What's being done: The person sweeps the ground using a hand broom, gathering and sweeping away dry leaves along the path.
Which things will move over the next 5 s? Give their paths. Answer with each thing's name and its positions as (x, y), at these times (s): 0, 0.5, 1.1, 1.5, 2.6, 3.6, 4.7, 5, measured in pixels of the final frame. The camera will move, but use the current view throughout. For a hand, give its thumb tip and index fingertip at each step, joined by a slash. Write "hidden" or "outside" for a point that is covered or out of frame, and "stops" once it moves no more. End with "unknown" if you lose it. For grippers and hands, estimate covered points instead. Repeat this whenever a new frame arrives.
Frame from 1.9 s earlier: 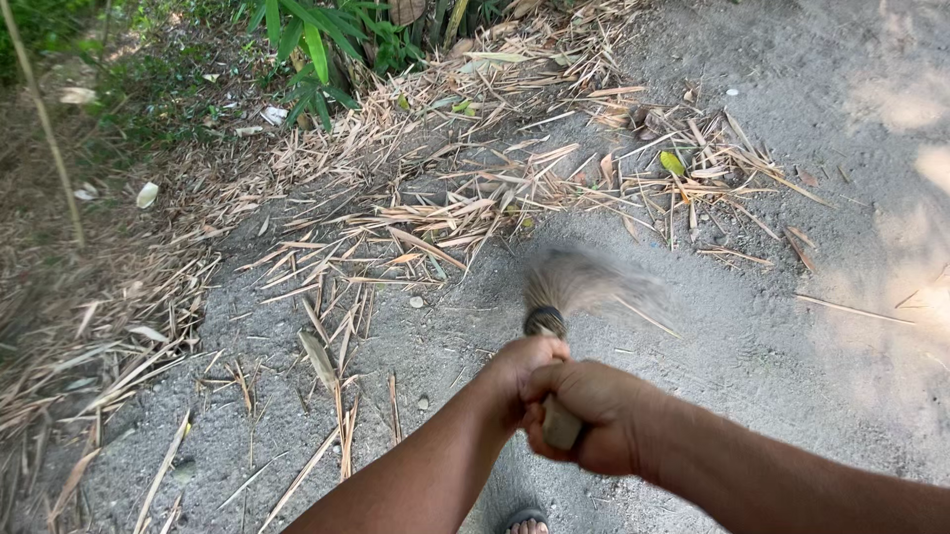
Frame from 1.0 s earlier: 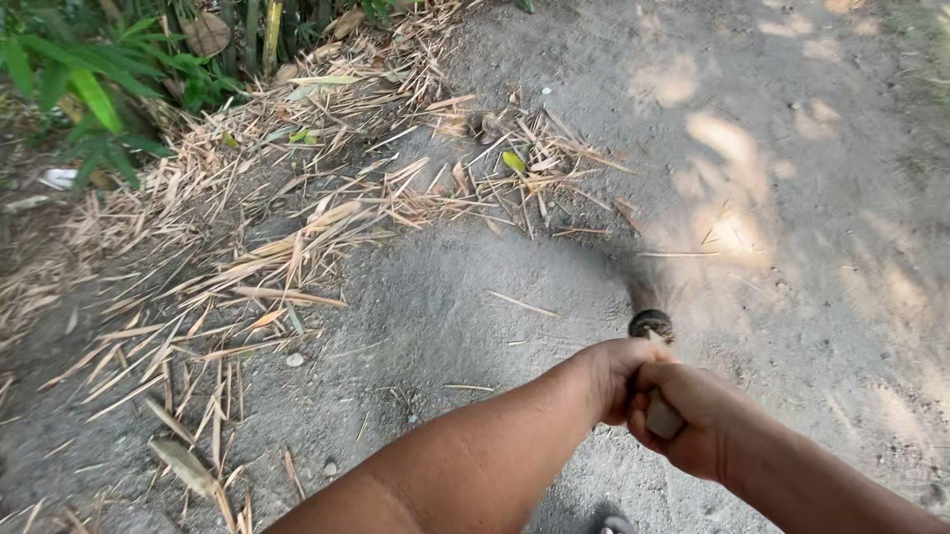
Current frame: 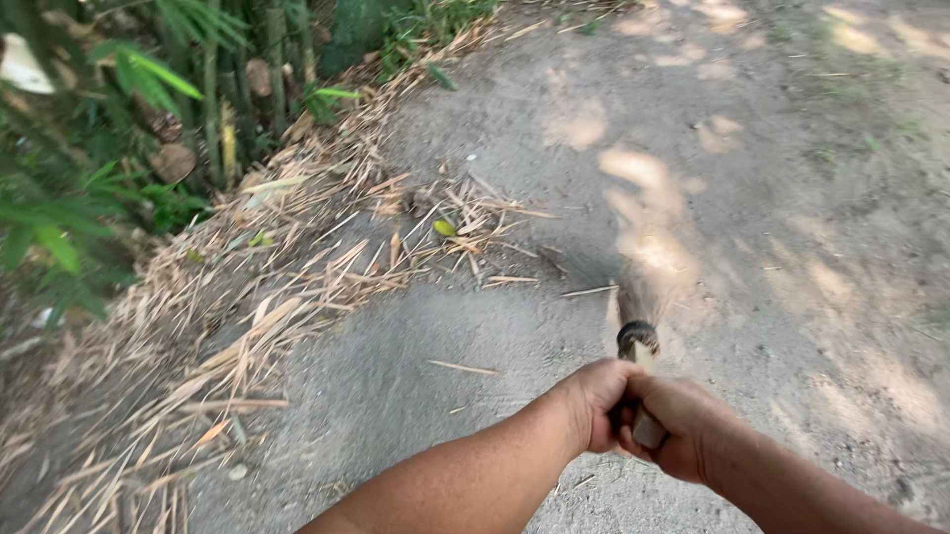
stick broom with wooden handle: (638, 340) (543, 334) (549, 428) (273, 483) (424, 372) (454, 330) (527, 293) (463, 289)
left hand: (652, 381)/(653, 391) (588, 360)/(616, 388) (570, 448)/(569, 462) (339, 496)/(344, 516) (508, 391)/(510, 385) (491, 365)/(490, 370) (567, 331)/(567, 337) (515, 315)/(512, 315)
right hand: (623, 382)/(622, 398) (598, 410)/(606, 417) (478, 501)/(490, 486) outside (520, 442)/(524, 441) (448, 385)/(456, 384) (523, 337)/(529, 341) (501, 330)/(514, 327)

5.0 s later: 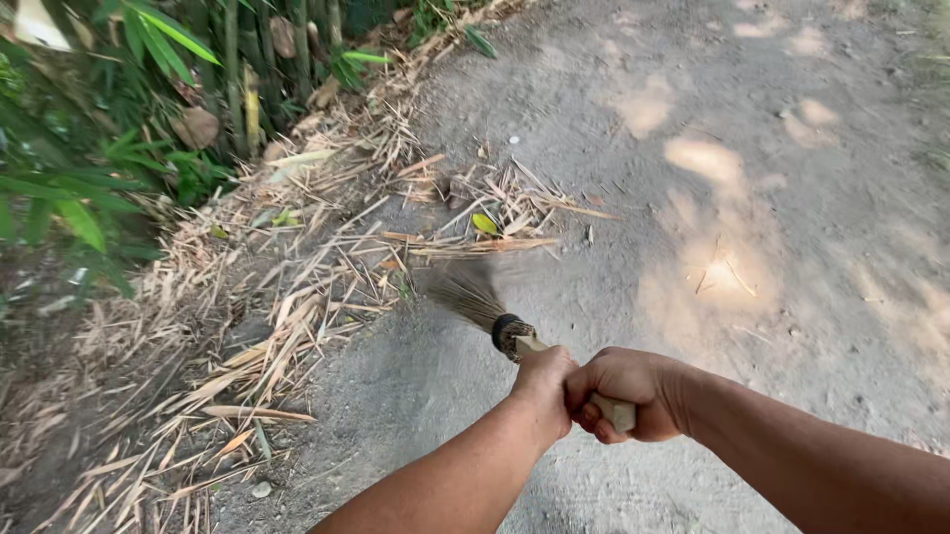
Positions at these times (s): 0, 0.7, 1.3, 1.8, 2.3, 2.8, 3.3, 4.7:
stick broom with wooden handle: (514, 335) (704, 305) (474, 288) (525, 277) (589, 323) (436, 273) (622, 274) (560, 297)
pile of dry bamboo leaves: (505, 211) (505, 211) (490, 198) (488, 191) stops
left hand: (572, 363)/(567, 362) (734, 372)/(728, 373) (522, 322)/(519, 322) (579, 322)/(585, 332) (619, 379)/(623, 387) (500, 301)/(503, 303) (629, 309)/(632, 317) (575, 321)/(581, 328)
right hand: (566, 404)/(582, 404) (702, 392)/(703, 401) (496, 348)/(503, 346) (565, 361)/(565, 362) (578, 407)/(580, 412) (492, 326)/(497, 326) (567, 334)/(581, 326) (509, 330)/(520, 323)

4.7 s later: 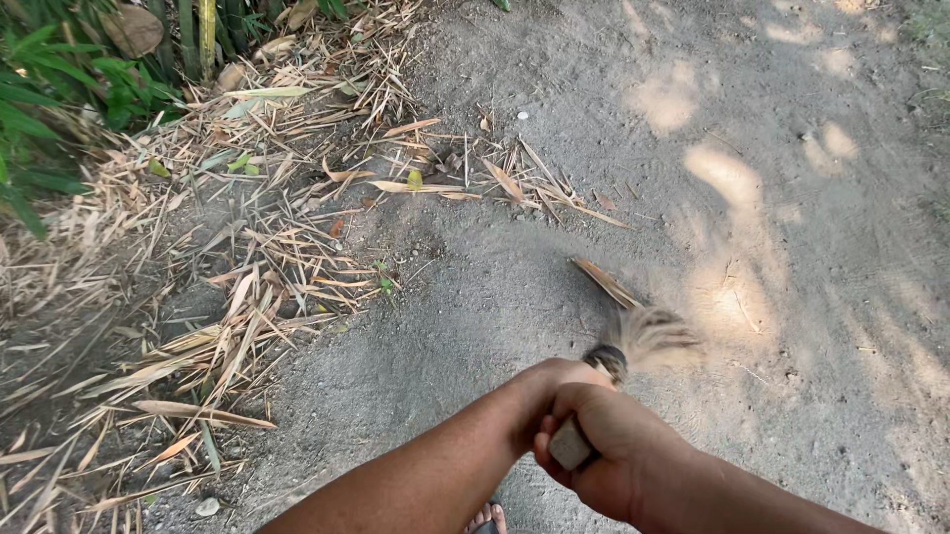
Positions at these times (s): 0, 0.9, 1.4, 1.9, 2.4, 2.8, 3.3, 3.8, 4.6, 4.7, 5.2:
stick broom with wooden handle: (604, 363) (616, 314) (508, 271) (706, 235) (764, 308) (531, 258) (587, 230) (667, 264) (572, 193) (618, 191) (534, 222)
pile of dry bamboo leaves: (505, 184) (505, 184) (512, 184) (504, 174) (504, 174) (504, 174) (468, 153) (441, 152) stops
left hand: (613, 387)/(614, 393) (639, 357)/(636, 361) (559, 301)/(561, 308) (717, 269)/(721, 296) (783, 363)/(771, 377) (562, 298)/(565, 318) (636, 289)/(641, 303) (700, 312)/(692, 325) (616, 246)/(618, 261) (651, 244)/(650, 264) (588, 262)/(582, 270)
right hand: (552, 411)/(559, 396) (593, 376)/(596, 375) (560, 340)/(565, 339) (717, 327)/(729, 330) (736, 361)/(738, 364) (533, 326)/(540, 332) (637, 334)/(638, 339) (655, 314)/(667, 319) (607, 281)/(608, 283) (613, 278)/(615, 284) (586, 283)/(597, 283)

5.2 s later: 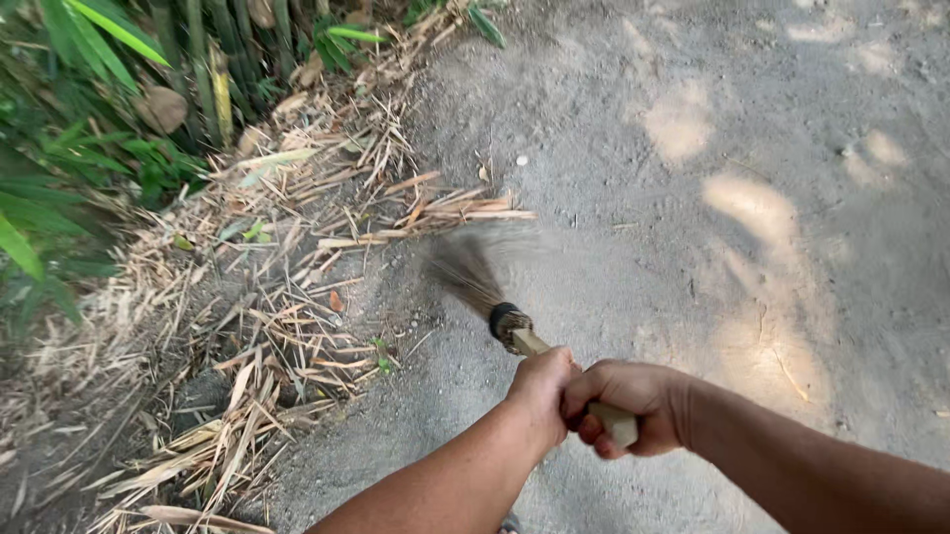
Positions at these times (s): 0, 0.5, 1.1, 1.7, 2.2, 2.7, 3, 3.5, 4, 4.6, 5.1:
stick broom with wooden handle: (511, 326) (684, 289) (688, 309) (498, 248) (561, 229) (462, 253) (577, 200) (667, 167) (446, 216) (447, 172) (446, 198)
pile of dry bamboo leaves: (438, 211) (438, 211) (438, 211) (402, 192) (364, 186) (372, 197) (383, 203) (383, 203) (383, 203) (332, 204) (355, 182)
left hand: (579, 362)/(573, 371) (710, 326)/(716, 346) (708, 364)/(698, 380) (560, 267)/(568, 277) (610, 263)/(613, 271) (524, 274)/(530, 281) (621, 221)/(626, 236) (690, 206)/(686, 230) (498, 228)/(502, 232) (499, 199)/(500, 204) (492, 203)/(501, 210)
right hand: (566, 411)/(579, 410) (710, 386)/(717, 387) (654, 379)/(653, 377) (564, 304)/(572, 306) (573, 296)/(579, 297) (532, 303)/(541, 298) (613, 260)/(621, 261) (654, 231)/(658, 230) (491, 242)/(500, 239) (485, 225)/(490, 225) (484, 225)/(490, 221)

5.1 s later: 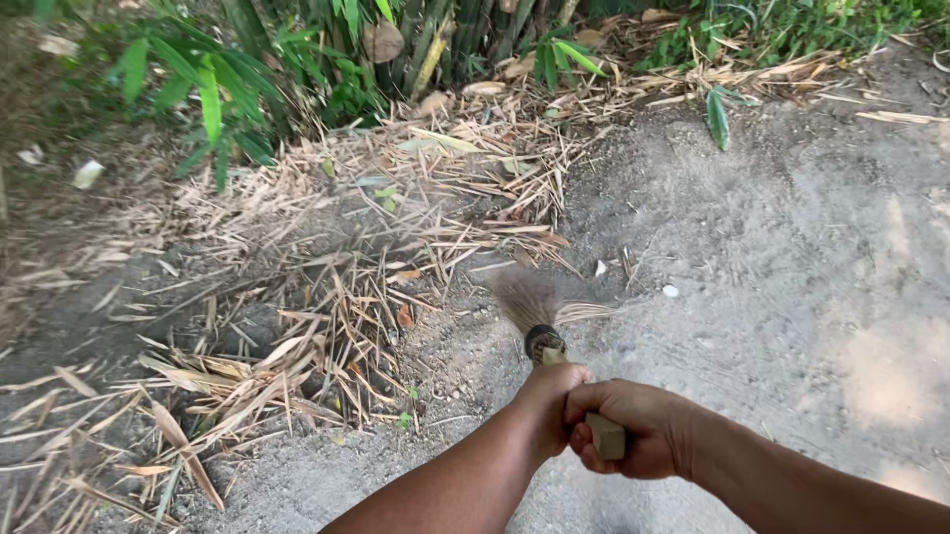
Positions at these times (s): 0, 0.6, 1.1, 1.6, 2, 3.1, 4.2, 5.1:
stick broom with wooden handle: (545, 344) (653, 280) (699, 351) (454, 274) (562, 295) (460, 292) (471, 364) (563, 466)
left hand: (592, 377)/(597, 388) (678, 315)/(677, 329) (708, 382)/(705, 398) (513, 303)/(523, 314) (571, 322)/(576, 335) (493, 311)/(501, 320) (510, 349)/(515, 355) (603, 397)/(612, 400)
right hand: (567, 414)/(576, 415) (685, 376)/(689, 373) (667, 402)/(672, 406) (524, 351)/(530, 350) (536, 355)/(538, 353) (474, 336)/(476, 329) (554, 398)/(558, 388) (660, 400)/(664, 404)

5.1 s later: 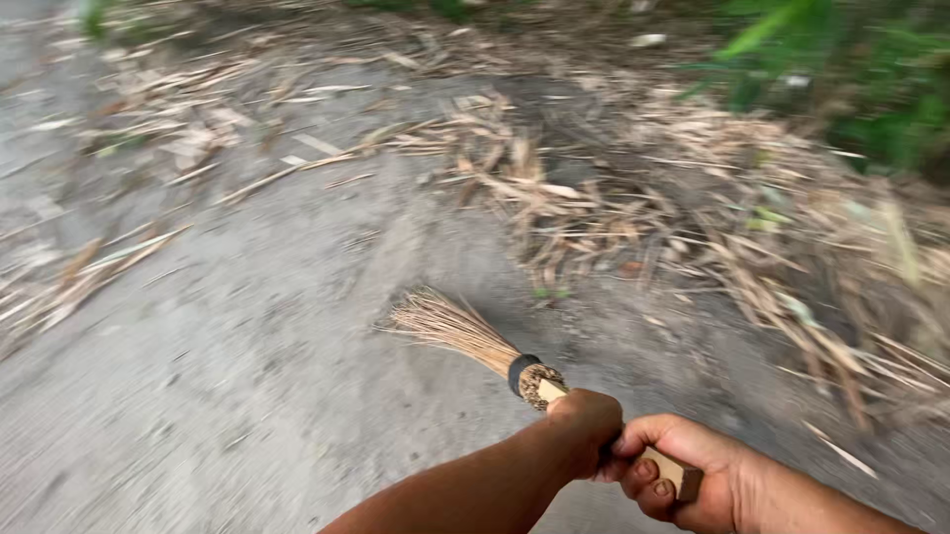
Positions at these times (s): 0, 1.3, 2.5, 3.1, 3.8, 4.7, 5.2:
stick broom with wooden handle: (534, 381) (769, 280) (706, 264) (443, 280) (629, 243) (668, 208) (434, 290)
left hand: (618, 436)/(620, 451) (783, 328)/(774, 340) (697, 309)/(690, 327) (510, 286)/(521, 303) (629, 296)/(631, 307) (680, 256)/(674, 273) (492, 281)/(490, 298)
right hand: (623, 448)/(621, 455) (752, 362)/(754, 362) (628, 325)/(634, 325) (515, 317)/(517, 318) (581, 297)/(586, 287) (649, 277)/(652, 274) (526, 305)/(528, 298)

